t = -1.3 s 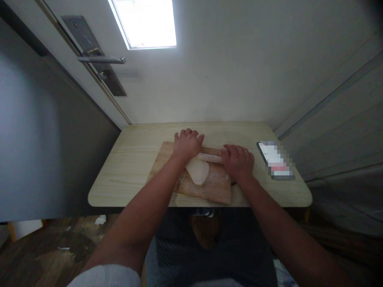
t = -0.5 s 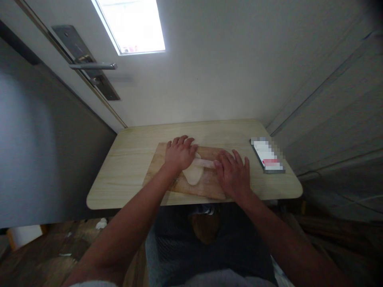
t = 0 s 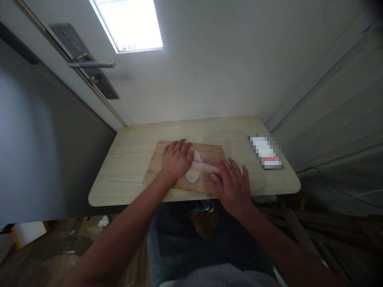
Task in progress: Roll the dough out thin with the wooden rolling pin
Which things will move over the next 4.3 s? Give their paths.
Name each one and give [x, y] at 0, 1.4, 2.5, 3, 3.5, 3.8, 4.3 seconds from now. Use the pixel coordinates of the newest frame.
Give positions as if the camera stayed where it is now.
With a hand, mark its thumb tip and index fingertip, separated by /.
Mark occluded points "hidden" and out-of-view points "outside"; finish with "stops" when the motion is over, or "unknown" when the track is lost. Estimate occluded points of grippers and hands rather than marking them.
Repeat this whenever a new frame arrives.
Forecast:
wooden rolling pin: [202, 167] [202, 173] [208, 160] [204, 166] [204, 167] [207, 175] [216, 167]
flat piece of pale dough: [192, 166] [192, 165] [193, 167] [193, 167] [192, 163] [189, 161] [188, 159]
left hand: [193, 152]/[192, 145] [190, 160]/[190, 148] [206, 137]/[203, 133] [201, 147]/[198, 141] [185, 168]/[184, 160] [190, 182]/[177, 162] [182, 176]/[184, 170]
right hand: [214, 176]/[216, 164] [205, 197]/[216, 173] [216, 163]/[222, 151] [211, 179]/[214, 164] [218, 175]/[217, 167] [226, 190]/[224, 181] [229, 184]/[229, 178]

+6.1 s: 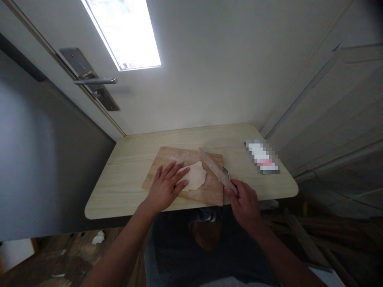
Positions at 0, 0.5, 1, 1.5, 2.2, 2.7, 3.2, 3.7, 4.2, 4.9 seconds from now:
wooden rolling pin: [218, 171] [212, 169] [205, 169] [204, 170] [203, 166] [202, 162] [205, 167] [208, 173] [201, 172] [199, 171]
left hand: [185, 184]/[189, 171] [178, 179]/[180, 177] [196, 150]/[195, 147] [200, 156]/[195, 152] [199, 149]/[192, 153] [196, 143]/[191, 148] [200, 152]/[195, 147] [202, 163]/[195, 152] [180, 163]/[182, 160] [183, 149]/[182, 156]
right hand: [228, 189]/[229, 183] [227, 180]/[225, 176] [217, 174]/[215, 167] [216, 166]/[216, 160] [216, 158]/[215, 150] [215, 151]/[214, 144] [218, 161]/[217, 153] [221, 174]/[222, 161] [214, 153]/[218, 160] [213, 149]/[217, 157]

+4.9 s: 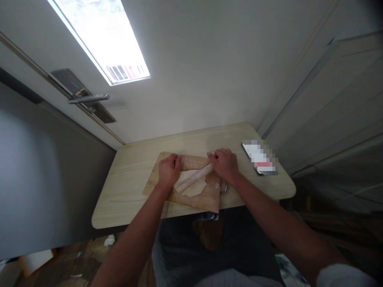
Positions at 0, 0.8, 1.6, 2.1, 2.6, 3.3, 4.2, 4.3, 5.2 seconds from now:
wooden rolling pin: [197, 176] [199, 171] [199, 170] [198, 168] [195, 166] [203, 178] [179, 181] [179, 180] [184, 173]
left hand: [180, 156]/[179, 162] [192, 166]/[187, 161] [193, 164]/[188, 158] [191, 160]/[188, 154] [187, 153]/[185, 149] [191, 170]/[188, 165] [172, 193]/[169, 186] [175, 189]/[170, 180] [175, 167]/[174, 162]
right hand: [209, 153]/[214, 161] [210, 155]/[212, 159] [210, 156]/[206, 149] [208, 153]/[205, 147] [208, 150]/[205, 145] [212, 183]/[218, 177] [186, 165]/[188, 159] [187, 166]/[188, 158] [187, 160]/[188, 151]

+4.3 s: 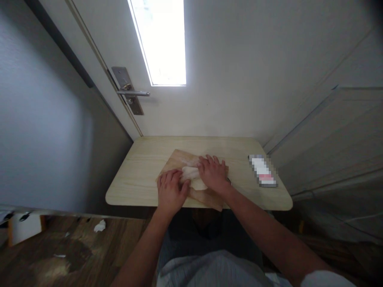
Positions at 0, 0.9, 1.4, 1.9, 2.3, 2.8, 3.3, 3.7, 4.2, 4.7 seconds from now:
wooden rolling pin: [191, 175] [195, 170] [197, 182] [196, 172] [196, 169] [197, 183] [198, 172] [198, 170] [198, 181] [205, 167]
left hand: [188, 181]/[184, 173] [190, 163]/[188, 159] [193, 187]/[189, 173] [192, 168]/[189, 160] [191, 159]/[189, 154] [191, 188]/[186, 174] [193, 171]/[190, 161] [194, 166]/[191, 159] [192, 182]/[189, 169] [186, 177]/[180, 172]
right hand: [200, 165]/[200, 158] [199, 160]/[201, 153] [204, 185]/[209, 171] [202, 168]/[204, 158] [200, 160]/[204, 152] [202, 191]/[208, 175] [201, 176]/[207, 164] [200, 171]/[206, 162] [200, 191]/[208, 175] [215, 178]/[215, 172]

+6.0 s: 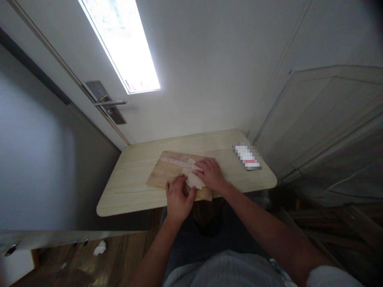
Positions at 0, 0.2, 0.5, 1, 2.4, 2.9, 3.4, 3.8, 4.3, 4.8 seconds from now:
left hand: [193, 188]/[188, 180] [197, 193]/[193, 184] [182, 171]/[180, 166] [181, 163]/[180, 160] [183, 153]/[180, 154] [182, 151]/[180, 152] [182, 150]/[179, 152] [181, 148]/[179, 151] [182, 147]/[179, 151] [182, 145]/[180, 149]
right hand: [194, 172]/[195, 166] [192, 171]/[193, 166] [192, 174]/[193, 169] [197, 163]/[198, 156] [199, 156]/[198, 151] [198, 154]/[198, 149] [198, 152]/[198, 148] [198, 151]/[198, 147] stops

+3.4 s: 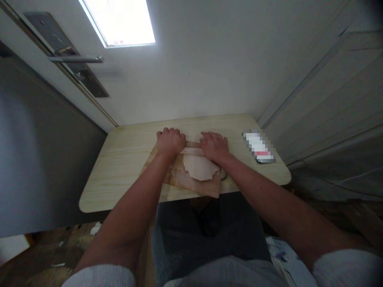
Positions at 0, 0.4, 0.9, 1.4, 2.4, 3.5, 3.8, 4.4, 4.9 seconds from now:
wooden rolling pin: [192, 151] [193, 150] [192, 149] [192, 147] [191, 149] [190, 152] [190, 152] [187, 154] [187, 158]
flat piece of pale dough: [200, 165] [200, 165] [200, 165] [200, 165] [200, 165] [196, 166] [196, 166] [193, 166] [192, 163]
left hand: [183, 135]/[179, 137] [182, 133]/[179, 136] [182, 132]/[178, 136] [183, 129]/[179, 134] [183, 132]/[180, 135] [185, 136]/[183, 134] [185, 137]/[185, 134] [184, 141]/[184, 137] [183, 145]/[182, 141]
right hand: [202, 139]/[202, 134] [202, 138]/[202, 133] [202, 136]/[202, 132] [203, 135]/[203, 131] [200, 139]/[202, 133] [197, 146]/[201, 138] [195, 148]/[202, 139] [188, 157]/[202, 143] [183, 168]/[200, 148]

